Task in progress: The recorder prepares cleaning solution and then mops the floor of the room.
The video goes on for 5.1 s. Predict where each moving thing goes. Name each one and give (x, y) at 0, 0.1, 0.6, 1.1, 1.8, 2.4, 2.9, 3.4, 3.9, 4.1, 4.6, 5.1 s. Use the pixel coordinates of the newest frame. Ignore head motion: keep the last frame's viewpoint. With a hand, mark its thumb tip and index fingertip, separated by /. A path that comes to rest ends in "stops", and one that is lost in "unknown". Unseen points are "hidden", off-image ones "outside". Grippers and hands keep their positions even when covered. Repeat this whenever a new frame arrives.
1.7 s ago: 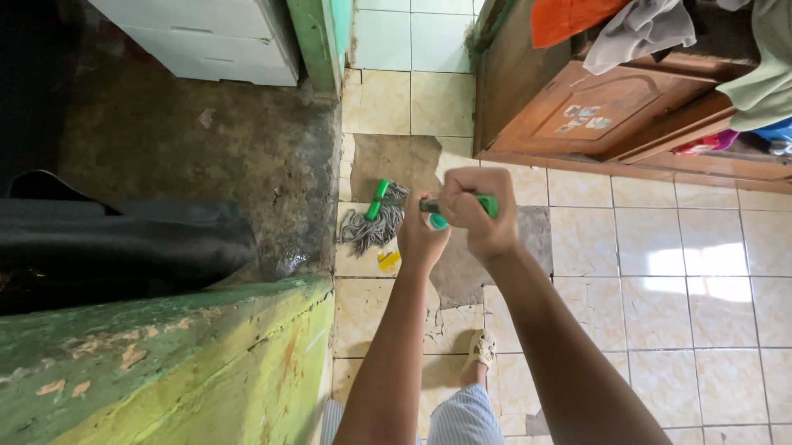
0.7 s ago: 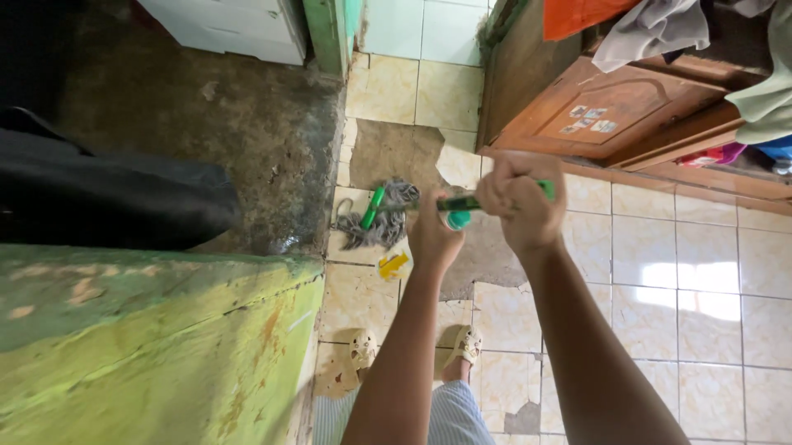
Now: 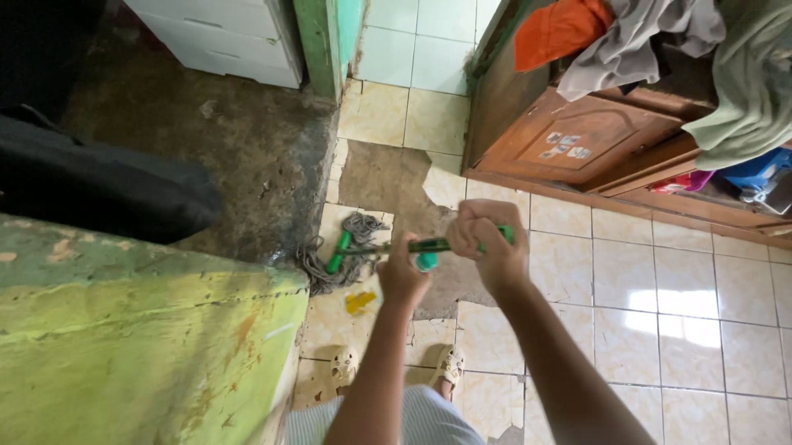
green-handled string mop: (374, 251) (394, 249) (388, 249) (339, 244) (429, 272) (411, 268) (424, 260) (399, 260) (374, 283) (387, 277) (397, 274) (404, 289)
clear bottle with yellow label and green cap: (371, 294) (395, 295) (395, 282) (342, 276) (407, 315) (378, 308) (405, 275) (395, 274) (389, 224) (408, 227) (414, 222) (409, 231)
left hand: (425, 258)/(415, 240) (450, 253)/(441, 242) (452, 253)/(446, 237) (395, 244)/(388, 231) (470, 280)/(445, 246) (440, 279)/(419, 249) (421, 275)/(428, 225) (413, 280)/(417, 251) (405, 242)/(405, 200) (422, 231)/(424, 188) (437, 219)/(423, 197) (438, 227)/(426, 199)
right hand: (473, 230)/(481, 246) (497, 226)/(505, 242) (518, 217)/(520, 232) (431, 194)/(440, 214) (471, 246)/(484, 265) (427, 249)/(432, 263) (447, 179)/(453, 219) (412, 201)/(423, 243) (394, 156)/(399, 181) (412, 149)/(413, 172) (422, 143)/(422, 167) (404, 160)/(410, 183)

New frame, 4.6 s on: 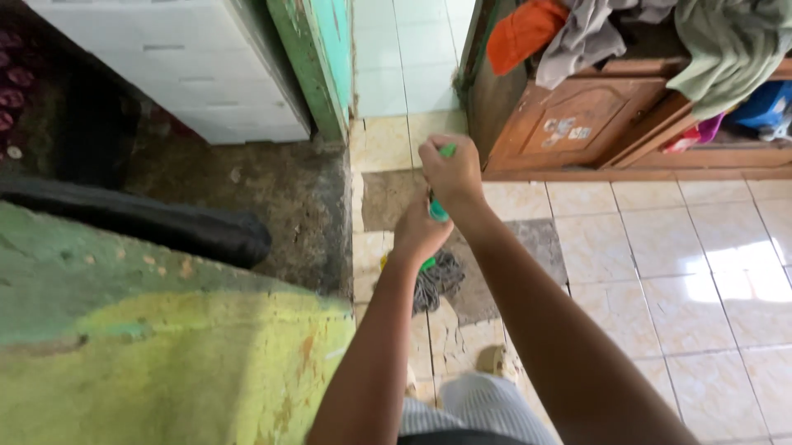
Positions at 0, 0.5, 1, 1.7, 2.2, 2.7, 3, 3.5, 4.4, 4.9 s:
green-handled string mop: (431, 262) (439, 272) (444, 270) (426, 220) (406, 274) (445, 308) (533, 327) (585, 386) (501, 368) (455, 364)
clear bottle with yellow label and green cap: (436, 216) (433, 223) (420, 226) (447, 276) (499, 305) (512, 312) (566, 332) (606, 353) (580, 367) (579, 364)
left hand: (454, 209)/(439, 194) (457, 214)/(441, 193) (437, 220)/(422, 198) (459, 244)/(434, 214) (382, 215)/(378, 231) (442, 241)/(434, 269) (525, 239)/(515, 274) (573, 294)/(565, 328) (506, 284)/(502, 309) (426, 293)/(428, 317)
right hand: (426, 146)/(430, 165) (414, 162)/(424, 180) (429, 235)/(437, 188) (435, 296)/(447, 246) (481, 310)/(491, 297) (497, 324)/(512, 308) (553, 341)/(569, 329) (588, 363)/(609, 345) (575, 388)/(598, 368) (577, 370)/(583, 363)

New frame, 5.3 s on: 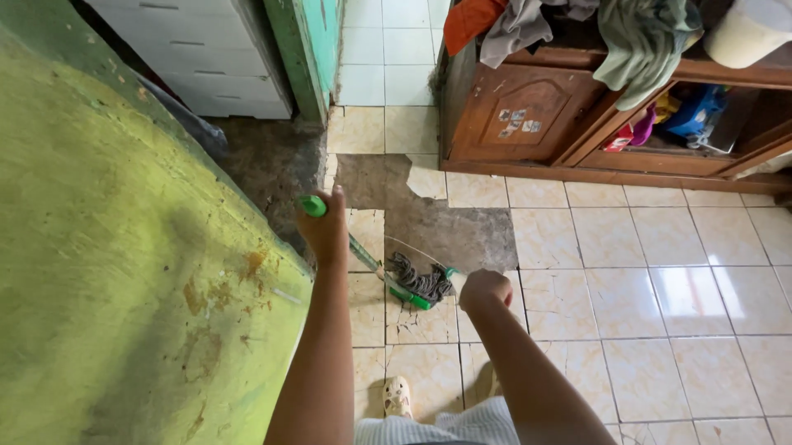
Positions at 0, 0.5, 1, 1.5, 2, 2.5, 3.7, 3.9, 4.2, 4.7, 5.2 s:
green-handled string mop: (363, 253) (429, 258) (450, 228) (514, 228) (543, 188) (589, 177) (579, 125) (562, 121) (563, 112) (627, 106) (639, 123)
clear bottle with yellow label and green cap: (468, 288) (563, 300) (556, 271) (628, 282) (677, 280) (704, 280) (621, 211) (639, 207) (699, 199) (666, 181) (715, 189)
left hand: (335, 192)/(335, 207) (440, 190)/(432, 207) (466, 211)/(459, 224) (496, 160)/(492, 183) (557, 167)/(550, 183) (607, 156)/(597, 174) (602, 105)/(591, 132) (586, 100)/(572, 129) (579, 85)/(574, 119) (648, 81)/(638, 109) (657, 100)/(645, 128)
right hand: (472, 302)/(479, 296) (564, 318)/(574, 306) (560, 288)/(569, 275) (605, 276)/(610, 272) (652, 268)/(657, 264) (679, 270)/(682, 264) (604, 203)/(604, 203) (620, 197)/(621, 195) (676, 185)/(680, 184) (659, 195)/(664, 176) (697, 179)/(696, 175)

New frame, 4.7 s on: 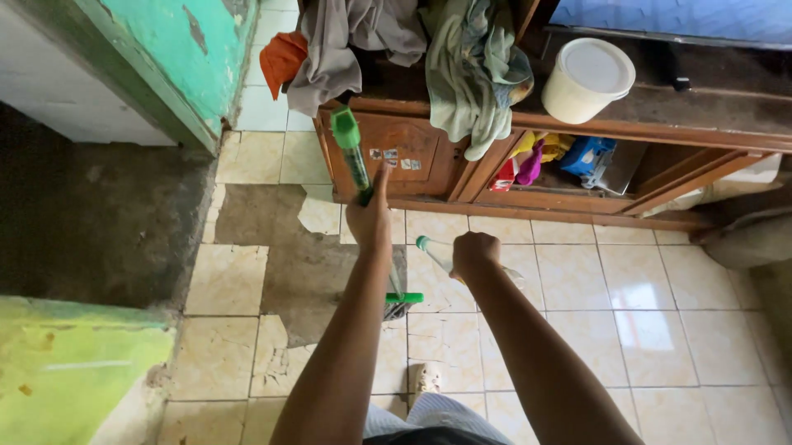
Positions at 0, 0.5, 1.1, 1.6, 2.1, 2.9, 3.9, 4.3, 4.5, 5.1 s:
green-handled string mop: (365, 195) (384, 214) (377, 238) (340, 296) (343, 298) (374, 288) (224, 305) (243, 289) (237, 288) (118, 286)
clear bottle with yellow label and green cap: (465, 263) (530, 269) (498, 317) (411, 309) (347, 274) (358, 235) (280, 290) (308, 316) (305, 272) (193, 287)
left hand: (382, 169)/(387, 196) (398, 190)/(399, 217) (393, 221)/(390, 241) (355, 252)/(348, 265) (378, 298)/(332, 237) (389, 257)/(342, 234) (289, 272)/(278, 257) (320, 273)/(310, 264) (324, 267)/(310, 265) (210, 270)/(197, 266)
right hand: (455, 279)/(466, 256) (511, 257)/(515, 251) (479, 329)/(487, 309) (397, 326)/(421, 306) (360, 284)/(357, 246) (346, 250)/(356, 256) (273, 253)/(247, 246) (271, 255)/(260, 264) (291, 247)/(297, 262) (164, 274)/(169, 286)

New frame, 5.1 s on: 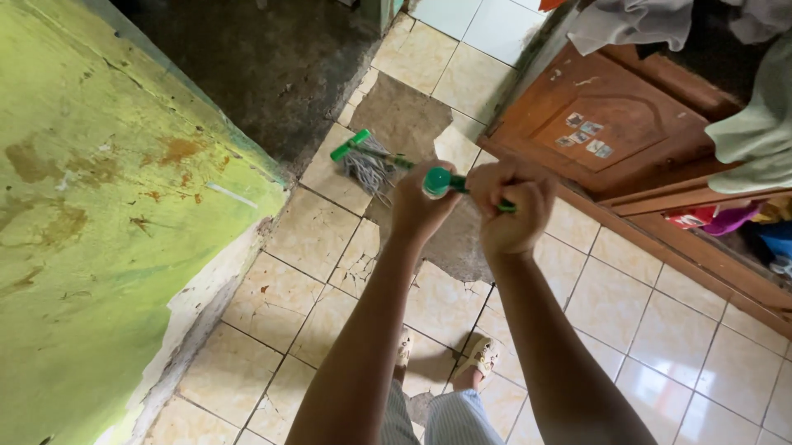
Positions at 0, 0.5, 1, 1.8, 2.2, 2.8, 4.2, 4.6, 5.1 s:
green-handled string mop: (398, 162) (388, 178) (391, 168) (477, 206) (477, 215) (535, 227) (671, 105) (585, 53) (590, 66)
clear bottle with yellow label and green cap: (434, 190) (424, 225) (439, 215) (519, 231) (504, 232) (552, 238) (574, 177) (552, 101) (549, 127)
left hand: (462, 183)/(449, 170) (449, 204)/(435, 188) (450, 181)/(439, 176) (551, 218)/(534, 201) (519, 223)/(524, 209) (568, 226)/(570, 212) (647, 157)/(639, 120) (619, 89)/(602, 72) (613, 113)/(602, 91)
right hand: (507, 189)/(500, 203) (472, 179)/(473, 214) (474, 169)/(482, 194) (573, 157)/(603, 189) (583, 195)/(580, 204) (656, 203)/(669, 228) (678, 67)/(666, 96) (679, 24)/(669, 48) (676, 51)/(672, 78)

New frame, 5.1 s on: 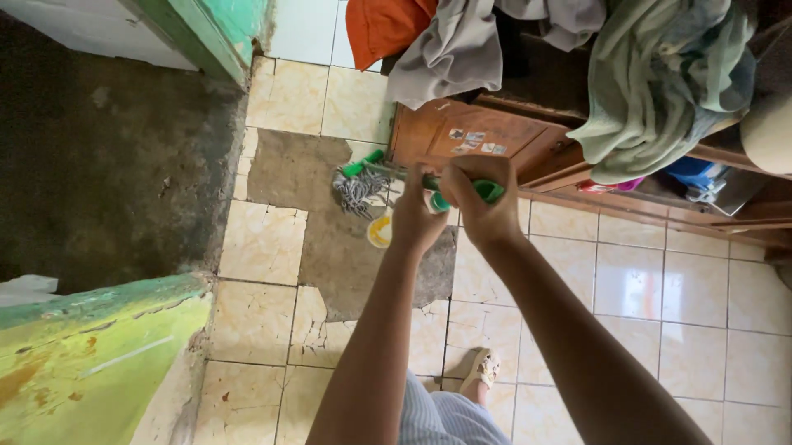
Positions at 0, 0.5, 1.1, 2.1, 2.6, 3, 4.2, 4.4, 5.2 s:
green-handled string mop: (394, 173) (380, 179) (476, 210) (584, 207) (562, 190) (577, 183) (560, 161) (540, 151) (600, 190)
clear bottle with yellow label and green cap: (391, 225) (369, 230) (454, 245) (547, 225) (464, 187) (547, 204) (467, 159) (446, 152) (565, 210)
left hand: (450, 189)/(430, 170) (427, 193)/(416, 186) (510, 228)/(511, 210) (607, 246)/(627, 226) (521, 211)/(540, 181) (606, 194)/(618, 176) (518, 193)/(544, 161) (500, 179)/(529, 146) (626, 197)/(633, 187)
right hand: (455, 167)/(463, 194) (452, 199)/(452, 223) (593, 213)/(599, 243) (744, 220)/(724, 241) (648, 176)/(635, 187) (729, 162)/(727, 190) (679, 123)/(660, 163) (657, 118)/(636, 153) (739, 173)/(738, 197)

